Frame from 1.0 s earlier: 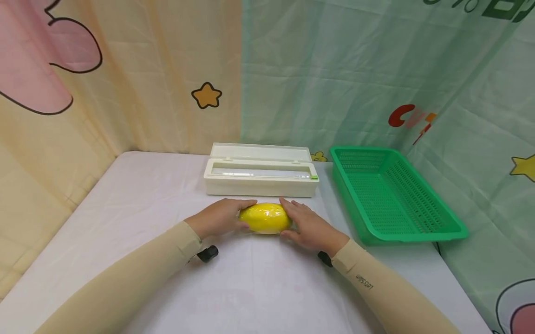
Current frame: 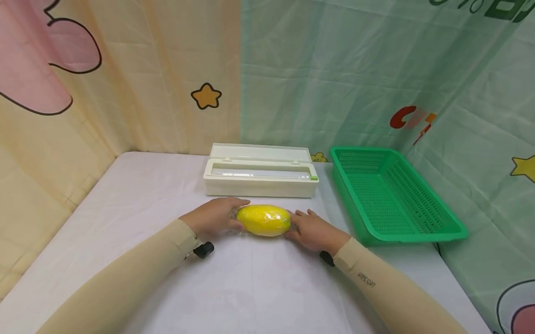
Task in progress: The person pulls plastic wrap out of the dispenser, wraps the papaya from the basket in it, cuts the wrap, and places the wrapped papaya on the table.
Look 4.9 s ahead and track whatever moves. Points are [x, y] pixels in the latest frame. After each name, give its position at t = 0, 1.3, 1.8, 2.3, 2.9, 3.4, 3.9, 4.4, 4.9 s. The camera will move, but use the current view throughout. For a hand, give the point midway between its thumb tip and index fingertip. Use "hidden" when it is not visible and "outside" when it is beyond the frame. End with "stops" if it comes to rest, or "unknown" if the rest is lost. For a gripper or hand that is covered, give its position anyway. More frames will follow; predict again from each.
left hand: [246, 217] [255, 216] [261, 218] [260, 219] [255, 251] [255, 253] [257, 245] [253, 236] [256, 229]
right hand: [283, 227] [270, 224] [272, 231] [274, 237] [271, 249] [269, 250] [263, 246] [266, 244] [269, 236]

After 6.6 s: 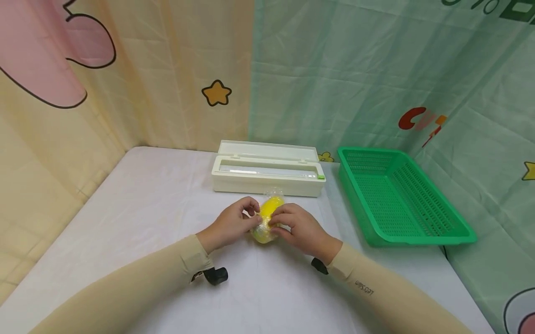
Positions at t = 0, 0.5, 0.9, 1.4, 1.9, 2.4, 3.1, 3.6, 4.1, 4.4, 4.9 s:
yellow papaya in plastic wrap: [268, 219] [268, 219] [268, 219] [269, 219] [270, 220] [270, 221] [270, 220] [270, 220] [271, 221] [275, 223] [273, 229]
left hand: [259, 219] [255, 217] [260, 224] [262, 223] [262, 224] [261, 227] [260, 227] [266, 232] [265, 226] [264, 219] [263, 217]
right hand: [269, 231] [270, 231] [271, 230] [271, 218] [272, 219] [272, 221] [272, 221] [278, 216] [282, 218] [286, 223] [279, 237]

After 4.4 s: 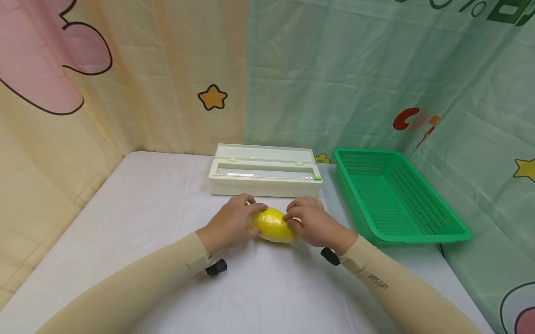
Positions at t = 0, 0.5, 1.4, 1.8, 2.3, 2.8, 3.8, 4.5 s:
yellow papaya in plastic wrap: [273, 225] [271, 231] [268, 225] [267, 224] [265, 225] [265, 225] [265, 227] [259, 226]
left hand: [262, 221] [261, 219] [257, 248] [258, 243] [262, 229] [262, 219] [264, 217] [254, 219]
right hand: [284, 225] [277, 238] [274, 228] [267, 241] [265, 235] [267, 225] [264, 217] [267, 226]

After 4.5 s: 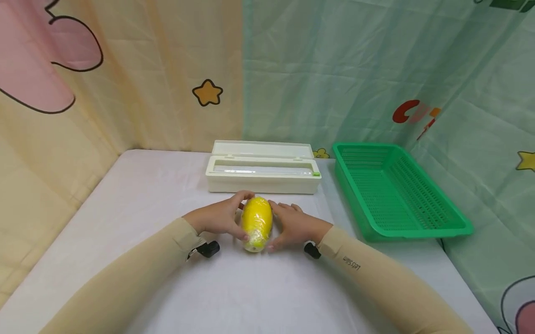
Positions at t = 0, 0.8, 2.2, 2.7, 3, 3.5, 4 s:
yellow papaya in plastic wrap: [257, 224] [253, 223] [247, 223] [242, 224] [242, 224] [249, 224] [248, 224]
left hand: [251, 217] [244, 223] [239, 223] stops
right hand: [265, 223] [254, 219] [250, 223] [248, 222] [248, 223] [255, 224] [255, 224]

